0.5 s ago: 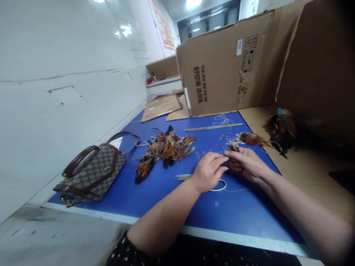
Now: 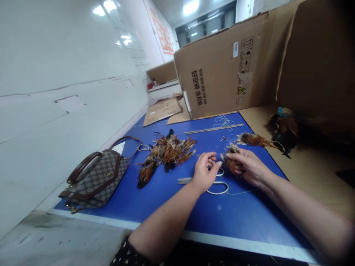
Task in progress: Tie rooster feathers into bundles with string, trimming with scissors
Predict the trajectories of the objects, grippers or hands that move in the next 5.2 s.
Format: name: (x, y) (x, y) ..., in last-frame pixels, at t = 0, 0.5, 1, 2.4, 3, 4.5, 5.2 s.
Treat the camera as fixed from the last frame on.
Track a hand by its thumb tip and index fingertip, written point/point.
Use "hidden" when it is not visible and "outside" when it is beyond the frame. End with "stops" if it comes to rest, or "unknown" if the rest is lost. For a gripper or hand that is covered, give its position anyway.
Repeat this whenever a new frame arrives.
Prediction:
small bunch of brown rooster feathers: (232, 156) (228, 159) (226, 161) (220, 160) (219, 159) (220, 169) (222, 171)
left hand: (221, 163)/(217, 156) (218, 160)/(218, 160) (220, 161)/(220, 160) (215, 158)/(217, 152) (208, 153)/(210, 150) (219, 162)/(220, 171) (224, 170)/(224, 174)
right hand: (225, 154)/(236, 159) (222, 162)/(223, 163) (220, 164)/(220, 167) (221, 153)/(221, 162) (223, 151)/(225, 161) (221, 168)/(214, 162) (221, 168)/(222, 172)

